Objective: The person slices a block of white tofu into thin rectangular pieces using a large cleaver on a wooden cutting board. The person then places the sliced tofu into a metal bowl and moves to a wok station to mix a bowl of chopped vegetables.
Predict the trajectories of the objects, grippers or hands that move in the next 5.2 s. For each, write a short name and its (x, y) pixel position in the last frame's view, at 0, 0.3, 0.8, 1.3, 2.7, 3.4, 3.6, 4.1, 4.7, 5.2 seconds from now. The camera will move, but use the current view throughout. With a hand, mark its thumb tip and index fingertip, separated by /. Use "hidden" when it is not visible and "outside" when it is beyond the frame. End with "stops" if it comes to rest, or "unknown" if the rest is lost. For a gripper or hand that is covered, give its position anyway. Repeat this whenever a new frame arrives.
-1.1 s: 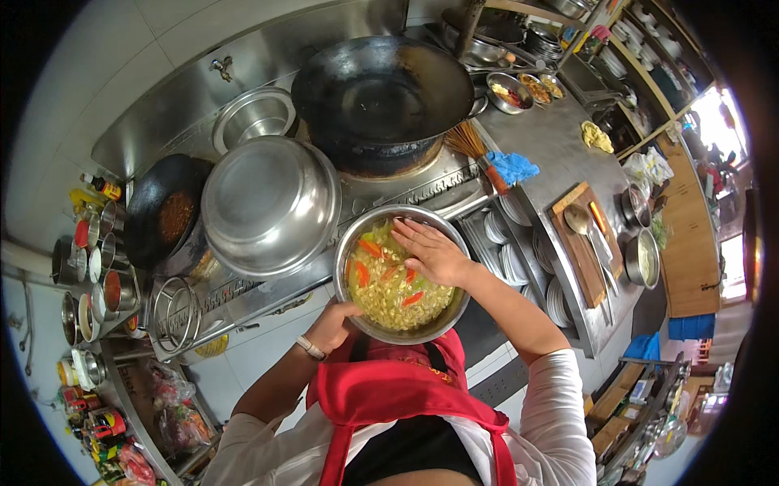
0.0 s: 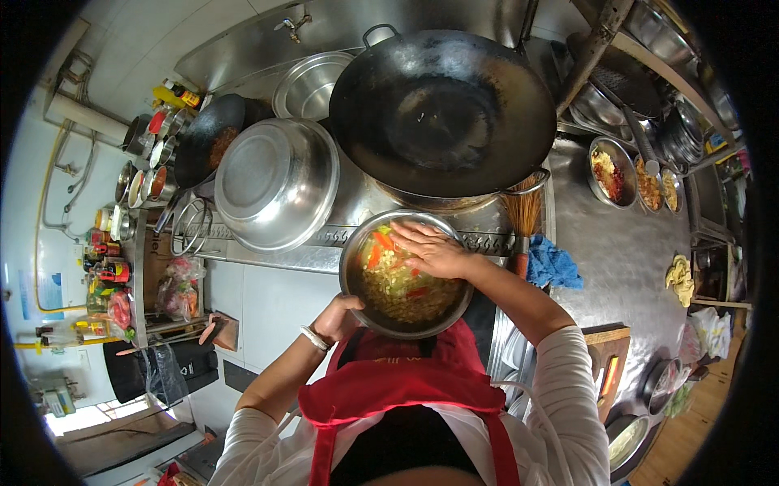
steel bowl of chopped vegetables: (405, 273) (406, 271) (409, 269) (411, 265) (420, 252) (413, 249) (412, 248) (406, 245) (396, 240) (376, 259)
left hand: (363, 303)/(376, 297) (364, 298)/(379, 293) (368, 292)/(381, 290) (369, 287)/(383, 286) (385, 257)/(397, 260) (379, 239)/(383, 249) (380, 235)/(381, 247) (375, 227)/(371, 241) (374, 220)/(365, 234) (329, 277)/(345, 270)

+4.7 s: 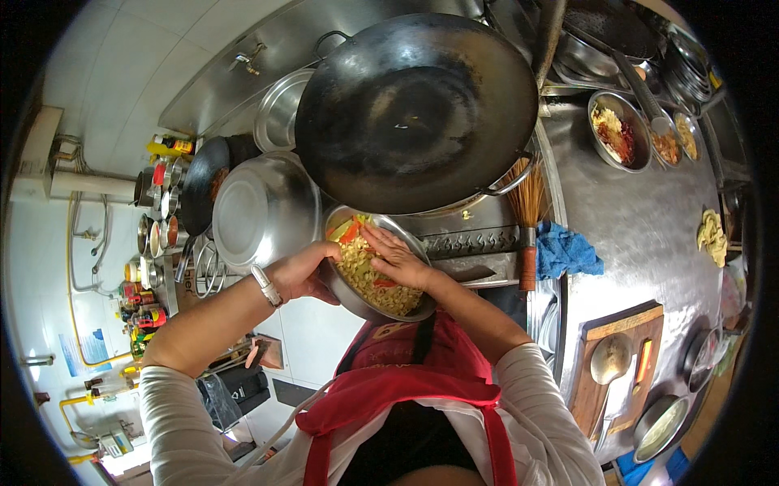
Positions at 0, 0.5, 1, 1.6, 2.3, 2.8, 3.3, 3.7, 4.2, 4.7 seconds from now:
steel bowl of chopped vegetables: (376, 265) (369, 281) (399, 275) (382, 302) (293, 364) (258, 423) (235, 437) (224, 455) (211, 465) (202, 461)
left hand: (344, 253)/(348, 261) (324, 307)/(342, 296) (376, 329)/(387, 310) (365, 363)/(370, 340) (308, 407)/(304, 383) (281, 447)/(275, 435) (251, 455)/(250, 447) (236, 465)/(238, 461) (222, 472)/(225, 470) (208, 468)/(209, 465)
right hand: (372, 263)/(364, 230) (369, 283)/(355, 252) (358, 291)/(355, 286) (468, 220)/(472, 209) (303, 350)/(298, 322) (252, 408)/(243, 409) (244, 448)/(244, 449) (223, 459)/(224, 463) (204, 469)/(204, 469) (184, 456)/(184, 456)

